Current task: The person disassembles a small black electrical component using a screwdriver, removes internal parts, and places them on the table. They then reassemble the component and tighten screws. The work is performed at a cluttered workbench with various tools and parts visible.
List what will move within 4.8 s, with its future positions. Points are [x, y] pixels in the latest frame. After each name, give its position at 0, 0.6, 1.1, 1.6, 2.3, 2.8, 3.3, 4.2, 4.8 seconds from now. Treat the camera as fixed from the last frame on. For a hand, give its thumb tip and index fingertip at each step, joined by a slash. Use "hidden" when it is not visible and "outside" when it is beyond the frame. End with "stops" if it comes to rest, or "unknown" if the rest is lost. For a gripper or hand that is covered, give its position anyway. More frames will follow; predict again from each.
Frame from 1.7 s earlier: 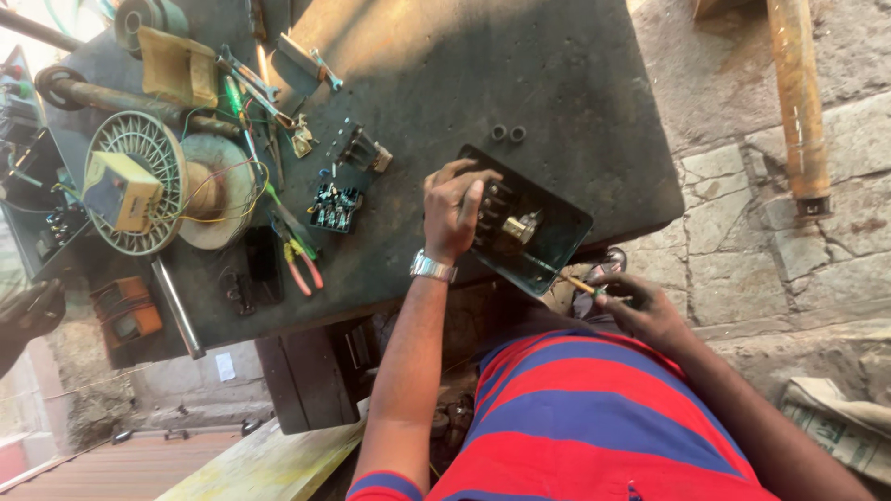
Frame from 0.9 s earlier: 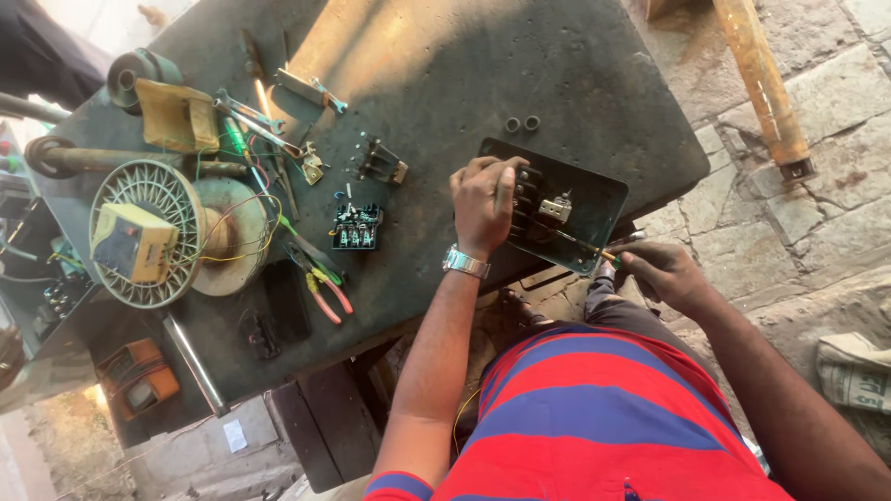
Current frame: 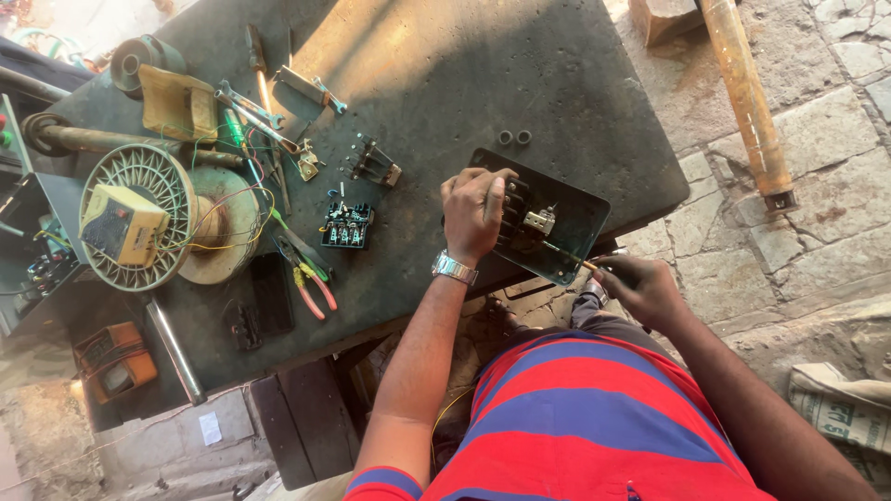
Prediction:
right hand: [597, 269]/[593, 261] [595, 257]/[589, 279] [591, 261]/[589, 285] [591, 263]/[585, 282] [592, 262]/[585, 281] [591, 265]/[590, 281] [594, 257]/[593, 282] [592, 251]/[599, 272] [584, 260]/[603, 236]

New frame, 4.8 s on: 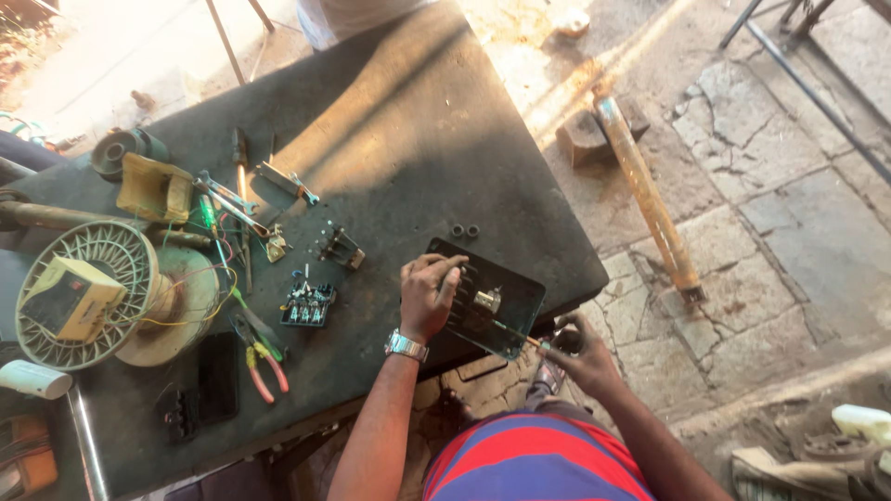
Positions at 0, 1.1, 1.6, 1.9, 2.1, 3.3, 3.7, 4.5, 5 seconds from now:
green-handled screwdriver: [533, 342] [536, 343] [532, 340] [532, 338] [530, 337] [559, 347] [650, 332] [513, 283] [519, 267]
black ribbed terminal block: [461, 289] [465, 287] [463, 285] [459, 280] [457, 281] [431, 270] [415, 268] [436, 265] [425, 271]
left hand: [457, 268]/[464, 258] [458, 262]/[467, 254] [460, 267]/[464, 254] [469, 278]/[466, 251] [470, 286]/[465, 253] [420, 256]/[415, 233] [401, 258]/[399, 237] [424, 249]/[415, 229] [412, 259]/[403, 237]
right hand: [531, 343]/[546, 321] [542, 339]/[547, 334] [542, 335]/[541, 331] [536, 337]/[539, 323] [539, 334]/[537, 321] [576, 349]/[579, 352] [647, 336]/[636, 319] [536, 298]/[516, 279] [544, 283]/[529, 262]

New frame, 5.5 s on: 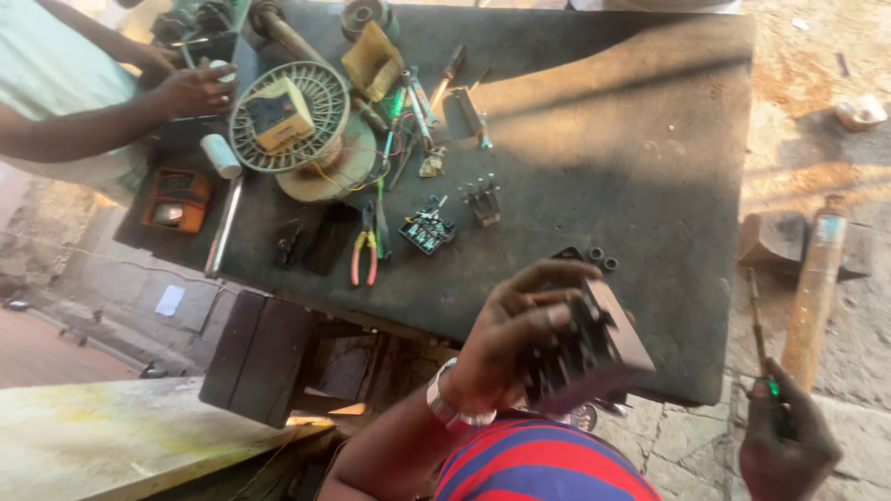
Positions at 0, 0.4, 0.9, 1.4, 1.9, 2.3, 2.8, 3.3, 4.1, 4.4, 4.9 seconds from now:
green-handled screwdriver: [764, 365] [729, 387] [678, 348] [735, 382] [698, 391] [676, 392] [668, 369] [648, 341] [650, 354] stops
black metal switch box: [582, 323] [582, 323] [578, 330] [581, 325] [597, 329] [593, 334] [594, 340] [594, 340] [595, 325] [596, 320] [595, 317]
black ribbed terminal block: [574, 348] [517, 312] [463, 302] [457, 282] [469, 278] [505, 241] [562, 221] [550, 214] stops
left hand: [563, 312]/[589, 268] [519, 304]/[508, 270] [463, 292]/[456, 266] [458, 273]/[458, 249] [465, 265]/[467, 243] [505, 239]/[512, 206] [560, 226]/[579, 189] [555, 286]/[560, 283] [559, 283]/[566, 274] [553, 256]/[549, 252] [479, 299]/[476, 297]
right hand: [761, 389]/[770, 373] [711, 398]/[719, 393] [643, 374]/[646, 358] [678, 401]/[687, 376] [658, 395]/[665, 382] [642, 389]/[651, 377] [670, 381]/[678, 370] [640, 334]/[649, 323] [603, 267]/[604, 265] [609, 269]/[609, 269] [610, 268]/[610, 260]

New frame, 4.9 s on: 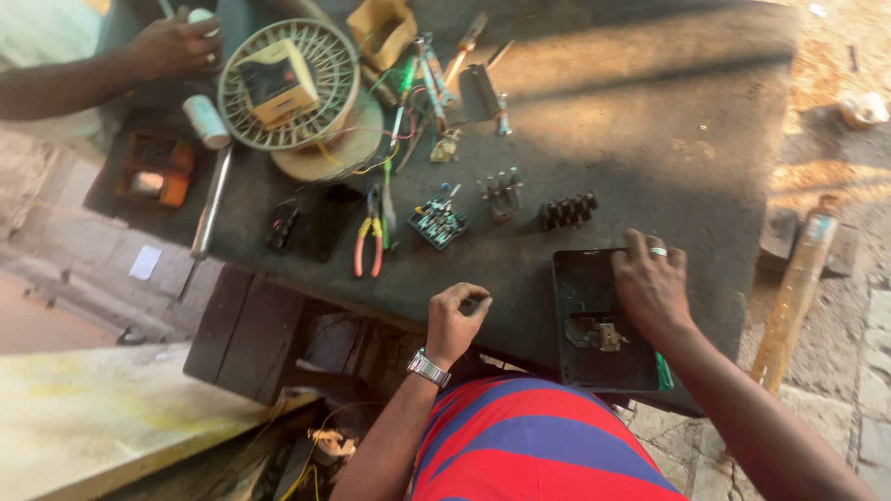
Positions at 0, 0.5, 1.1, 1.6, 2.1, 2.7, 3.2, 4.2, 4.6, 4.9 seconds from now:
green-handled screwdriver: [663, 367] [663, 367] [663, 367] [658, 359] [653, 352] [695, 316] [700, 296] [712, 252] [619, 316] [585, 307]
black metal switch box: [607, 320] [628, 240] stops
black ribbed terminal block: [568, 212] [568, 212] [568, 212] [568, 212] [572, 213] [518, 224] [499, 284] [503, 308] [501, 309] [496, 304]
left hand: [490, 296]/[487, 294] [503, 289]/[503, 283] [515, 234]/[520, 231] [524, 247]/[520, 244] [563, 218]/[558, 209] [503, 235]/[502, 222] [499, 309]/[495, 282] [500, 343]/[503, 277] [496, 341]/[502, 280] [487, 338]/[495, 268]
right hand: [625, 271]/[625, 263] [530, 296]/[535, 292] [532, 244]/[531, 236] [645, 305]/[647, 295] [653, 368]/[664, 352] [731, 338]/[746, 332] [736, 321]/[724, 320] [703, 238]/[702, 239] [671, 282]/[664, 270] [636, 313]/[633, 306]

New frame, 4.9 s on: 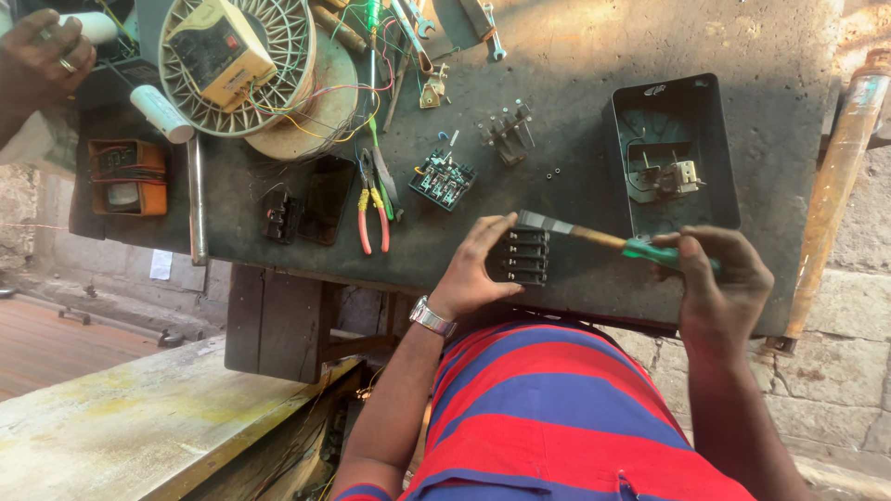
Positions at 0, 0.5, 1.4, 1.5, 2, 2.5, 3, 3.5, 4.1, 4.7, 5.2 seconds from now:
green-handled screwdriver: [629, 246] [725, 266] [565, 273] [562, 271] [539, 282] [538, 268] [528, 259] [516, 262] [521, 260] [534, 263] hidden
black ribbed terminal block: [525, 255] [537, 244] [546, 243] [547, 243] [548, 241] [548, 240] [559, 232] [562, 230] [559, 231] [547, 224] [547, 213]
left hand: [521, 292]/[517, 216] [551, 277]/[530, 210] [554, 282]/[531, 201] [554, 282]/[530, 202] [553, 278]/[532, 200] [549, 274]/[532, 199] [536, 261]/[548, 187] [547, 269]/[543, 239] [545, 269]/[541, 244] [538, 265]/[535, 239] [552, 218]/[551, 198]
right hand: [690, 243]/[686, 235] [765, 296]/[798, 280] [562, 282]/[604, 257] [559, 284]/[604, 259] [550, 295]/[555, 272] [574, 291]/[565, 262] [564, 268]/[553, 243] [550, 267]/[539, 246] [550, 267]/[535, 247] [542, 266]/[529, 245] unknown

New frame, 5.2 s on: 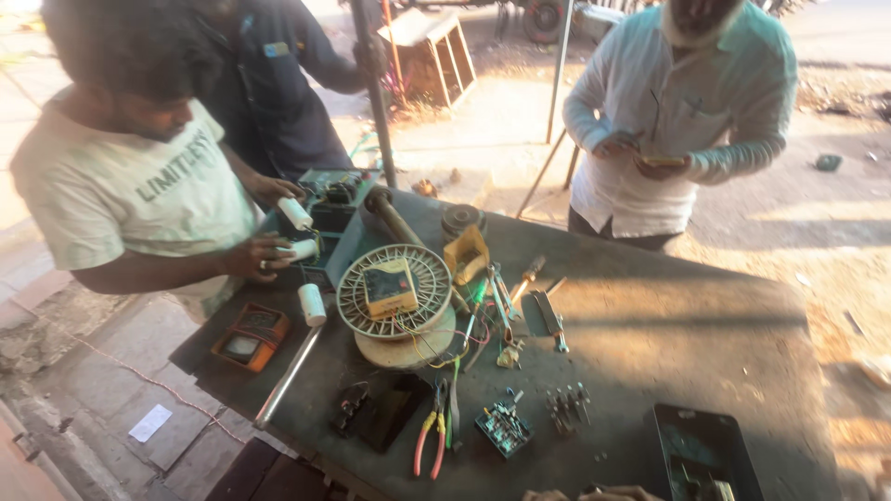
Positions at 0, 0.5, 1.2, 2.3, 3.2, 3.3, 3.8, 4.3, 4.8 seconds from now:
black ribbed terminal block: outside [591, 496] outside outside outside outside stops
left hand: outside/[597, 491] outside outside outside stops

